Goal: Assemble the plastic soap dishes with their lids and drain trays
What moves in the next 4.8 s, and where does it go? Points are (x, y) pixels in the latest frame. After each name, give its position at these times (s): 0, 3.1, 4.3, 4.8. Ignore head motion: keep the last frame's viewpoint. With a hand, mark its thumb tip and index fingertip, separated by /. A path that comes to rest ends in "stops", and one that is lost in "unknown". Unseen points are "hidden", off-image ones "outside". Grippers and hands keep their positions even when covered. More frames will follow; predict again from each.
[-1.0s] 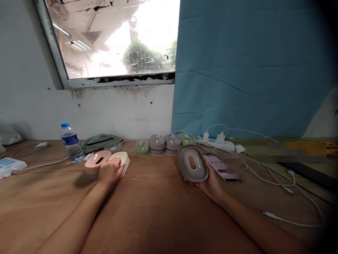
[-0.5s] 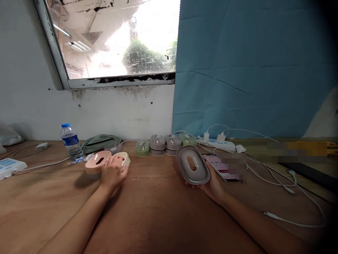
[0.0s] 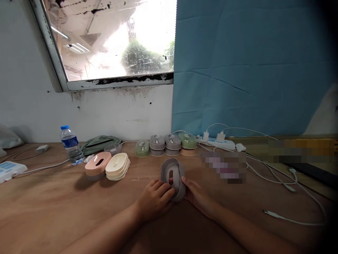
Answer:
grey soap dish base: (173, 179) hidden (100, 160) (100, 160)
green soap dish base: (143, 149) (143, 149) (147, 145) (138, 142)
clear lid with round sticker: (143, 145) (143, 145) (146, 142) (138, 139)
right hand: (181, 176)/(172, 179) (183, 194)/(186, 195) (184, 198)/(183, 195) (185, 197)/(183, 195)

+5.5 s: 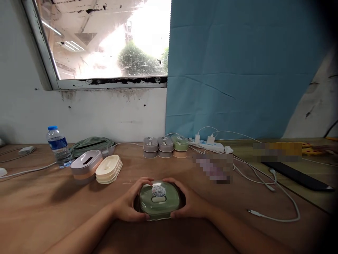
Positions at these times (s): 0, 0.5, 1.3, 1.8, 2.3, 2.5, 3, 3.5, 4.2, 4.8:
clear lid with round sticker: (158, 193) (162, 185) (167, 180) (162, 180) (151, 167) (144, 161) (114, 132) (111, 144) stops
left hand: (148, 219)/(153, 185) (148, 210)/(148, 174) (146, 200)/(152, 199) (145, 200)/(149, 201) (138, 189)/(144, 189) (132, 180)/(138, 179) (115, 139)/(116, 133) (111, 145)/(111, 145) (112, 148)/(110, 146) (112, 151)/(110, 150)
right hand: (175, 221)/(165, 181) (176, 199)/(169, 176) (189, 177)/(174, 186) (190, 166)/(184, 171) unknown

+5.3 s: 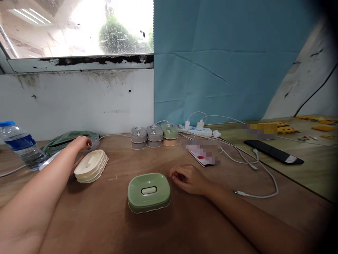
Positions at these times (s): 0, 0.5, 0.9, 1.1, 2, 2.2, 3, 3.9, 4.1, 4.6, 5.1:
green soap dish base: (149, 192) (149, 192) (149, 192) (151, 192) (157, 167) (160, 164) (164, 164) (164, 163) (164, 163) (157, 177) (155, 191)
cream drain tray: (149, 190) (149, 190) (149, 190) (149, 191) (146, 184) (146, 190) (133, 183) (90, 158) (89, 159) (80, 163) (80, 163)
left hand: (93, 147)/(91, 146) (95, 146)/(92, 146) (126, 157)/(123, 143) (146, 221)/(143, 175) (139, 196)/(128, 168) (139, 212)/(131, 172) (129, 200)/(129, 178) (97, 163)/(87, 160) (97, 164)/(89, 161) (128, 191)/(134, 172) (141, 214)/(147, 205)
right hand: (176, 178)/(171, 179) (176, 179)/(170, 179) (168, 195)/(162, 175) (159, 214)/(152, 174) (165, 177)/(163, 163) (169, 172)/(166, 161) (166, 172)/(171, 160) (166, 170)/(171, 160) (166, 171)/(171, 160) (163, 189)/(163, 167) (168, 201)/(160, 172)

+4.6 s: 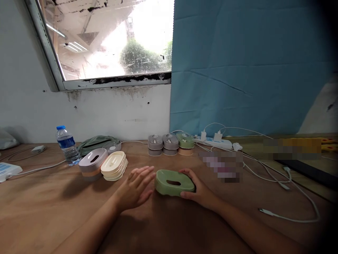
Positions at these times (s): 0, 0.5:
green soap dish base: (174, 183) (174, 194)
left hand: (150, 191)/(155, 175) (162, 212)/(168, 205)
right hand: (181, 194)/(180, 174) (187, 204)/(178, 178)

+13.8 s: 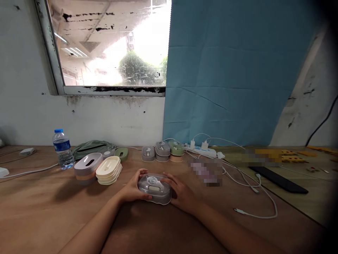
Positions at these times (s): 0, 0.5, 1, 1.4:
grey soap dish with drain tray: (155, 191) (159, 194) (161, 193) (164, 184)
clear lid with round sticker: (154, 183) (152, 179) (143, 173) (142, 174)
left hand: (150, 200)/(149, 172) (154, 191)/(145, 174) (145, 176)/(137, 170) (146, 180)/(139, 172)
right hand: (169, 197)/(160, 181) (166, 210)/(165, 172) (169, 209)/(167, 179) (173, 193)/(169, 176)

